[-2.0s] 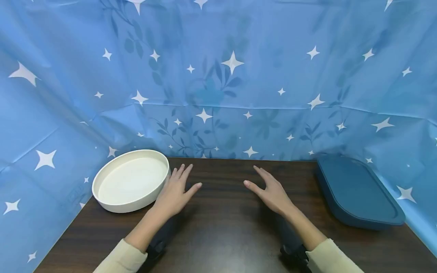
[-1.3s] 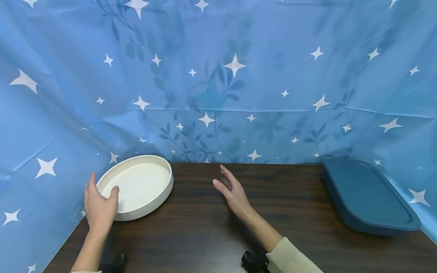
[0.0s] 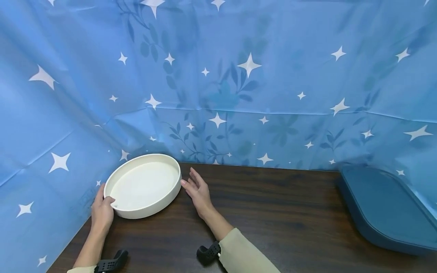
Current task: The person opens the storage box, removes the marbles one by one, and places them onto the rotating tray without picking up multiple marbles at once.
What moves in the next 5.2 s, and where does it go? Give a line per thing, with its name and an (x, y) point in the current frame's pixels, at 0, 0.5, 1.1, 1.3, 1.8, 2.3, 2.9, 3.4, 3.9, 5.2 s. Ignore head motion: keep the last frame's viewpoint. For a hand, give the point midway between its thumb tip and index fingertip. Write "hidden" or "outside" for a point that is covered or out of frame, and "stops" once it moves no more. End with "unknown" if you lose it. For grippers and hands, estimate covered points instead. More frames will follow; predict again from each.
white round rotating tray: (143, 185) (146, 187) (153, 188) (156, 188) (170, 188) (184, 187) (207, 186) (226, 185) (241, 185) (246, 186)
left hand: (106, 191) (111, 192) (118, 192) (121, 192) (136, 190) (150, 188) (176, 185) (195, 181) (210, 178) (215, 179)
right hand: (189, 174) (185, 178) (190, 179) (193, 180) (207, 181) (220, 182) (244, 183) (263, 183) (279, 185) (336, 180)

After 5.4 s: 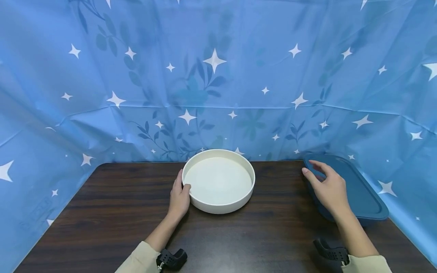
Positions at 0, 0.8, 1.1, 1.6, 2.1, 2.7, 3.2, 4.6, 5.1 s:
white round rotating tray: (218, 181) (219, 181) (219, 181) (216, 181) (204, 183) (190, 184) (177, 182) (141, 184) (140, 184)
blue storage box: (343, 195) (343, 195) (343, 195) (342, 194) (323, 190) (304, 188) (286, 188) (241, 188) (234, 188)
blue box lid: (345, 187) (345, 187) (345, 187) (343, 186) (324, 182) (305, 180) (285, 180) (241, 181) (234, 181)
right hand: (312, 166) (328, 172) (346, 175) (366, 185) (354, 181) (330, 178) (310, 179) (269, 179) (262, 180)

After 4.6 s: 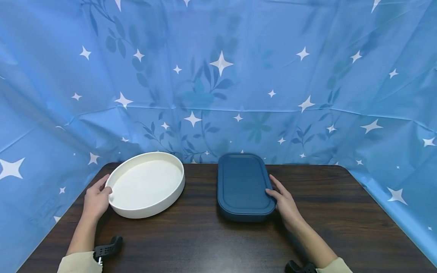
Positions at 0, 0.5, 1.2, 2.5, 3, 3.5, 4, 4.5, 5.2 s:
blue storage box: (245, 191) (238, 191) (236, 187) stops
blue box lid: (245, 184) (239, 183) (239, 183) (237, 182) (236, 182) (237, 181) stops
left hand: (108, 182) (149, 163) (242, 201) (244, 206) (240, 205) (238, 205) unknown
right hand: (274, 182) (266, 183) (263, 189) (247, 209) (247, 208) (240, 207) (240, 207) (239, 206) (242, 202)

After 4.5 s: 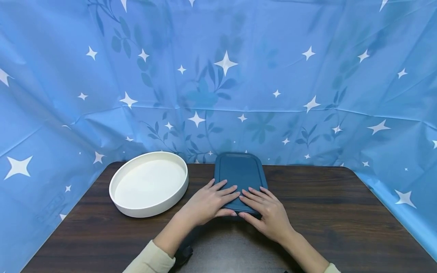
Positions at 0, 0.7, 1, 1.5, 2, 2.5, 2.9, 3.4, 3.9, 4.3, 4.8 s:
blue box lid: (241, 180) (241, 178) (245, 173) (269, 167) (283, 179) (285, 181) (288, 185) (286, 190) stops
left hand: (241, 204) (217, 178) stops
right hand: (243, 206) (246, 203) (254, 198) (287, 195) (293, 196) (307, 189) (310, 192) (309, 200) (309, 206) (308, 201) (276, 184)

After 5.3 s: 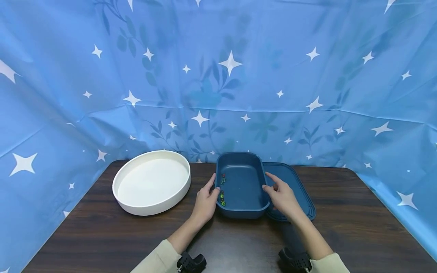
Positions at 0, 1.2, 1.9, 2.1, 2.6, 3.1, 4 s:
white round rotating tray: (152, 182) (152, 182) (153, 181) (153, 181) (165, 183) (175, 184) (178, 185)
left hand: (220, 180) (140, 163) (117, 176) (119, 177) (132, 177) (144, 175) (146, 174)

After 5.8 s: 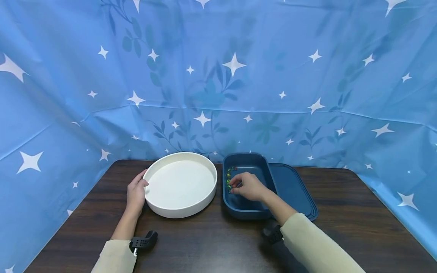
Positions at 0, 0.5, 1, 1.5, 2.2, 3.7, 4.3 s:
small glass marble: (230, 191) (230, 192) (230, 191) (228, 182) (199, 172) (181, 175) (181, 176)
right hand: (234, 189) (233, 193) (232, 193) (229, 182) (201, 172) (184, 175) (184, 178)

